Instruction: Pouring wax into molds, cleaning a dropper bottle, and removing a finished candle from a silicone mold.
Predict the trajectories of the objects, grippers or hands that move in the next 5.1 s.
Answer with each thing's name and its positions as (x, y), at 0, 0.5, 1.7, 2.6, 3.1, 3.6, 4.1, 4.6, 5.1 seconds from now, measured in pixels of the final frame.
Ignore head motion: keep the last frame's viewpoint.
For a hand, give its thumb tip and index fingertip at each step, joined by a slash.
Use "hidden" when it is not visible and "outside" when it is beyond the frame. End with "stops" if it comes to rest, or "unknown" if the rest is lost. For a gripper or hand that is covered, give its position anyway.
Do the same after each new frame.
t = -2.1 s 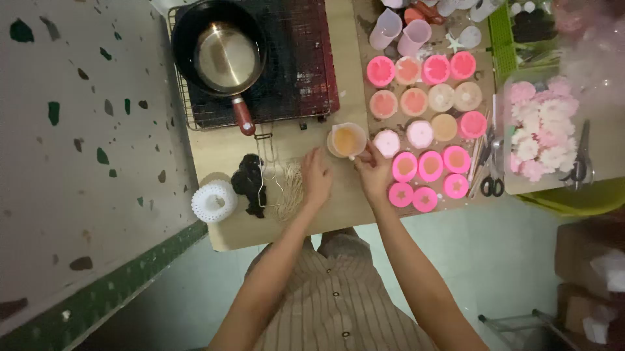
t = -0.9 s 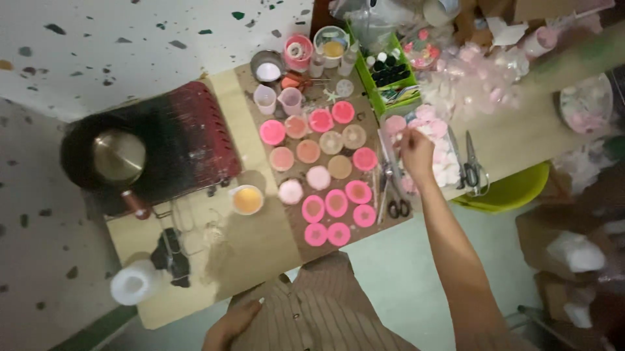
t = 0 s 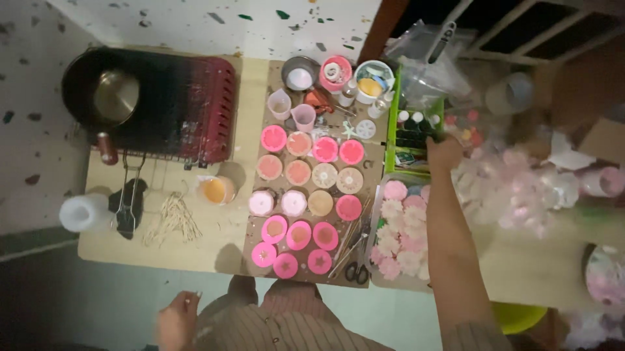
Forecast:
red dye dropper bottle: hidden (364, 163) (211, 262) (161, 279) (169, 248) (152, 244) (134, 254) (145, 246) (142, 252)
black bottle cap: hidden (382, 156) (230, 253) (174, 280) (164, 278) (153, 265) (137, 273) (145, 265) (143, 276)
translucent plastic pouring cup: (279, 104) (279, 104) (279, 104) (279, 104) (279, 104) (279, 104) (272, 115) (240, 161) (215, 208)
left hand: (196, 298)/(193, 299) (261, 249)/(252, 233) (207, 270)/(206, 258) (161, 283)/(173, 266) (157, 248)/(180, 245) (137, 242)/(159, 243) (120, 252)/(142, 252) (132, 247)/(152, 245) (128, 256)/(149, 251)
right hand: (428, 137)/(438, 137) (386, 159)/(386, 161) (234, 249)/(238, 258) (174, 289)/(174, 273) (156, 294)/(153, 280) (242, 144)/(253, 139) (254, 121)/(262, 122) (223, 171)/(233, 166) (209, 218)/(215, 214)

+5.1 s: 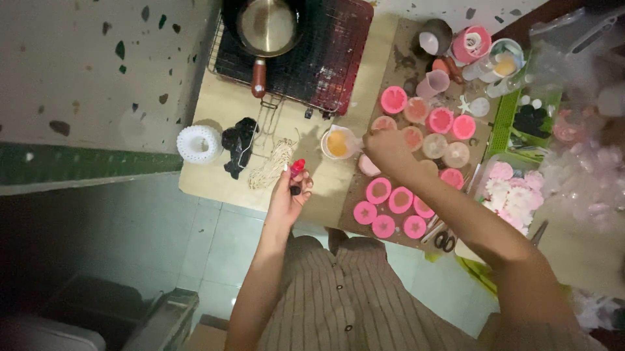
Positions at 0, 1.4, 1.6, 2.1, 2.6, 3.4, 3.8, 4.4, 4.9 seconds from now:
red dye dropper bottle: (297, 167) (295, 176) (296, 176) (299, 181) (296, 179) (310, 150) (317, 141) (324, 134) (327, 135)
black bottle cap: (295, 190) (293, 199) (295, 199) (297, 203) (294, 200) (301, 172) hidden hidden hidden
translucent plastic pouring cup: (347, 142) (377, 120) (364, 85) (307, 2) outside (410, 65) (407, 73) (395, 72) (395, 72)
left hand: (285, 167)/(302, 168) (282, 176)/(299, 178) (283, 177)/(299, 175) (287, 183)/(303, 179) (283, 181)/(300, 177) (299, 152)/(305, 151) (314, 143)/(316, 141) (329, 139)/(322, 134) (331, 140)/(325, 134)
right hand: (366, 149)/(373, 146) (391, 124)/(397, 111) (383, 88)/(390, 75) outside (290, 24)/(289, 15) (415, 69)/(423, 69) (408, 76)/(418, 77) (422, 155)/(431, 153) (436, 175)/(446, 173)

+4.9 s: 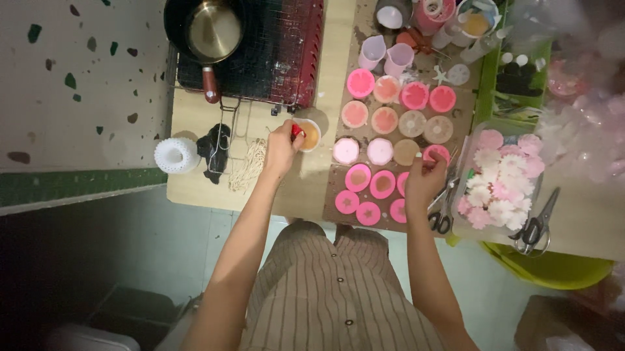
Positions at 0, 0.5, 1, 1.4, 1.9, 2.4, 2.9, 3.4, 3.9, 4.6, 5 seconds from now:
red dye dropper bottle: (297, 131) (295, 132) (284, 127) (307, 145) (320, 167) (340, 172) (381, 172) (412, 193) (553, 259) outside outside
black bottle cap: hidden hidden (281, 146) (306, 168) (339, 180) (353, 177) (400, 180) (431, 200) (582, 266) outside outside
left hand: (301, 134)/(295, 130) (301, 135)/(295, 129) (274, 130)/(284, 133) (297, 143)/(325, 139) (307, 165)/(324, 168) (328, 170)/(338, 172) (367, 167)/(375, 168) (400, 188)/(405, 188) (498, 242)/(564, 256) outside outside
right hand: (419, 156)/(430, 152) (420, 159)/(431, 156) (384, 170)/(387, 162) (310, 184)/(320, 166) (338, 189)/(343, 176) (354, 186)/(355, 171) (404, 185)/(409, 170) (431, 203)/(433, 194) (588, 271)/(583, 256) outside outside

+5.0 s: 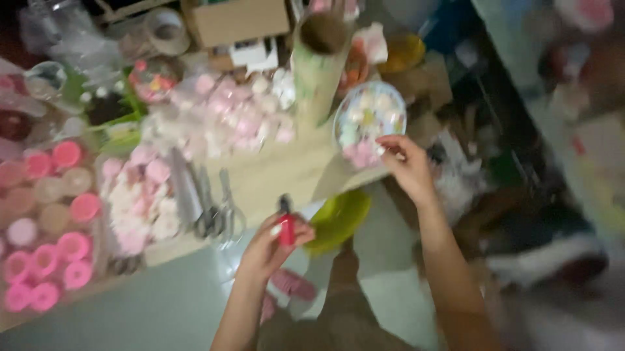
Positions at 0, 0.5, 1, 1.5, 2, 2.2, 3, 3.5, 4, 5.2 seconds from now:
red dye dropper bottle: (286, 229) (265, 209) (247, 192) (266, 169) (310, 124) (327, 159) outside outside outside outside
black bottle cap: (284, 205) (254, 192) (227, 181) (245, 156) (289, 107) (304, 136) outside outside outside outside
white paper tissue: hidden hidden (380, 22) (406, 18) (495, 73) (394, 166) outside outside outside outside
left hand: (277, 227)/(295, 217) (226, 217)/(232, 213) (241, 188)/(254, 186) (259, 172)/(270, 163) (297, 132)/(310, 114) (317, 175)/(332, 153) outside outside outside outside
right hand: (383, 156)/(380, 147) (392, 15)/(385, 7) (392, 39)/(385, 29) (416, 35)/(421, 36) (507, 84)/(502, 68) (396, 183)/(390, 145) (144, 345)/(134, 343) outside outside outside

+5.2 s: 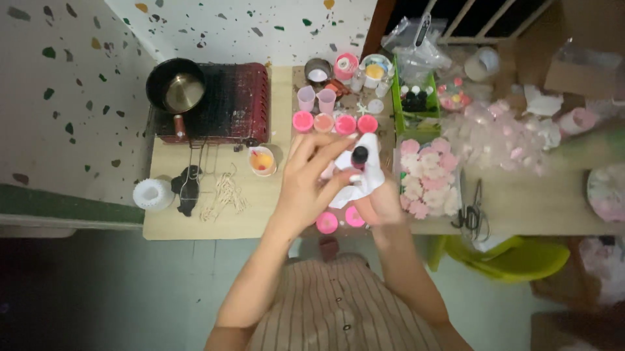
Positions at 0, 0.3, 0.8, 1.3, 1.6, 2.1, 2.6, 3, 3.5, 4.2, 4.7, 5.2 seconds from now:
red dye dropper bottle: (358, 168) (347, 158) (329, 144) (341, 156) (367, 152) (434, 84) (457, 66) (442, 76) hidden hidden hidden hidden
black bottle cap: (359, 155) (332, 159) (304, 137) (316, 144) (342, 148) (412, 81) (443, 60) (437, 69) hidden hidden hidden hidden
white paper tissue: (357, 177) (342, 181) (348, 188) (338, 185) (354, 169) (422, 143) (478, 153) (513, 188) (500, 169) (477, 122) (323, 185) hidden
left hand: (352, 170)/(345, 136) (331, 171)/(334, 149) (306, 148)/(307, 132) (315, 145)/(317, 137) (344, 156)/(339, 140) (413, 90)/(413, 77) (446, 61)/(441, 55) (439, 73)/(439, 65) (464, 42)/(489, 51) (471, 122)/(480, 117) (312, 177)/(321, 176) (200, 223)/(205, 236)
right hand: (374, 152)/(352, 143) (350, 159)/(336, 149) (366, 166)/(359, 158) (361, 179)/(347, 158) (347, 166)/(361, 142) (426, 145)/(431, 129) (487, 151)/(488, 140) (519, 191)/(522, 184) (512, 168)/(514, 174) (471, 131)/(475, 123) (327, 185)/(320, 176) (340, 187)/(342, 185)

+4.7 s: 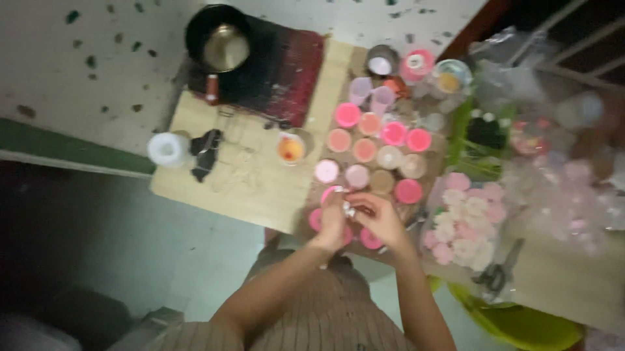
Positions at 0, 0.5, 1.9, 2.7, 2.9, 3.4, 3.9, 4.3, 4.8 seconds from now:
small metal spoon: hidden hidden (411, 221) (323, 168) (290, 154) (294, 149) (292, 145) (288, 144) (292, 152)
left hand: (339, 192)/(349, 193) (208, 200)/(209, 216) (226, 187)/(224, 199) (275, 173)/(272, 156) (284, 171)/(272, 135) (284, 166)/(281, 139) (282, 163)/(282, 137) (283, 165)/(283, 138) (275, 172)/(272, 145)
right hand: (354, 214)/(348, 200) (365, 208)/(367, 205) (409, 234)/(413, 238) (332, 182)/(334, 174) (295, 157)/(299, 152) (309, 150)/(304, 152) (306, 148)/(302, 147) (297, 143)/(293, 146) (293, 152)/(295, 151)

